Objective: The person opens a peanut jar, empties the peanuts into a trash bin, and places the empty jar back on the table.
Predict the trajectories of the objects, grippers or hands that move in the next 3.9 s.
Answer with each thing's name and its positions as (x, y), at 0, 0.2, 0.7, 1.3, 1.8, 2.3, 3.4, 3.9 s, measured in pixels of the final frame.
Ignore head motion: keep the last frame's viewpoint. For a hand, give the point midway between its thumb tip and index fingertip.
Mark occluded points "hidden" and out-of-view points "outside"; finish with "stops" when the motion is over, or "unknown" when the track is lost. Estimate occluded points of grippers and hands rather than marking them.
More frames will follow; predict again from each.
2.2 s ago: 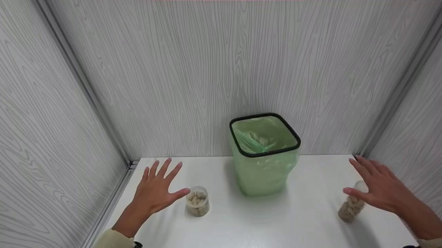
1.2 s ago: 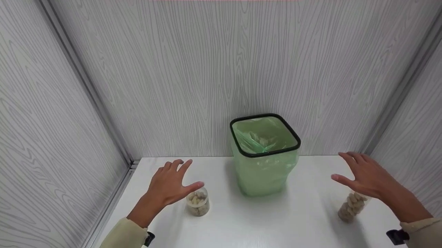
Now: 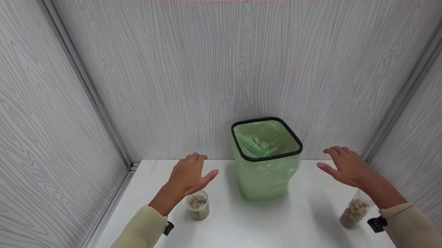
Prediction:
left hand: (209, 161) (212, 159) (217, 156) (226, 153) (232, 151) (238, 150) (237, 152) (235, 155)
right hand: (318, 155) (316, 153) (310, 148) (302, 142) (299, 139) (294, 137) (301, 141) (301, 146)

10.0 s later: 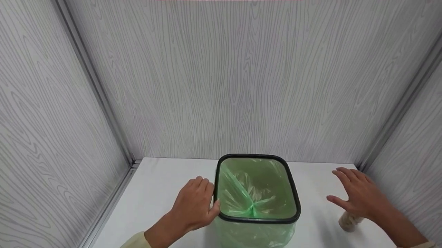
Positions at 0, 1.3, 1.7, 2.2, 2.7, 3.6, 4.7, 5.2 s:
tall clear peanut jar: (351, 220) (351, 220) (356, 211) (355, 210) (353, 206) (353, 202) (330, 203) (319, 197)
translucent plastic jar lid: (368, 198) (368, 198) (367, 198) (367, 198) (363, 192) (355, 175) (319, 162) (305, 172)
left hand: (211, 194) (210, 194) (210, 195) (210, 194) (210, 194) (211, 193) (221, 186) (237, 183)
right hand: (327, 181) (357, 189) (354, 195) (350, 198) (348, 195) (348, 181) (322, 165) (312, 173)

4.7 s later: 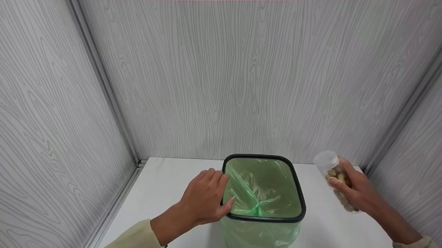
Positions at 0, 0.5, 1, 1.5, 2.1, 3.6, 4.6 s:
tall clear peanut jar: (338, 183) (330, 187) (317, 184) (307, 181) (300, 184) (291, 188) (289, 190)
translucent plastic jar lid: (325, 159) (313, 168) (301, 169) (290, 172) (282, 178) (272, 186) (270, 189)
left hand: (227, 184) (242, 182) (253, 179) (263, 177) (277, 180) (275, 184) (273, 190)
right hand: (327, 165) (317, 173) (305, 174) (297, 175) (287, 179) (280, 187) (276, 188)

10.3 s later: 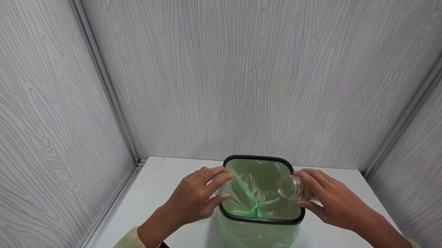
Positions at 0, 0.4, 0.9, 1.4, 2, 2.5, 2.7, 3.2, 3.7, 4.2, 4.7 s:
tall clear peanut jar: (306, 189) (313, 190) (318, 191) (319, 191) (322, 192) (322, 193) (322, 192) (321, 192) (322, 192) stops
translucent plastic jar lid: (222, 187) (207, 191) (193, 202) (185, 214) (181, 231) (180, 234) (181, 233) (183, 232) hidden hidden hidden
left hand: (228, 182) (212, 187) (197, 197) (190, 208) (185, 227) (182, 232) (184, 231) (184, 225) (189, 210) (193, 196) (204, 192)
right hand: (292, 186) (301, 186) (306, 188) (308, 187) (311, 189) (312, 189) (312, 188) (311, 188) (312, 188) (313, 188) (316, 188)

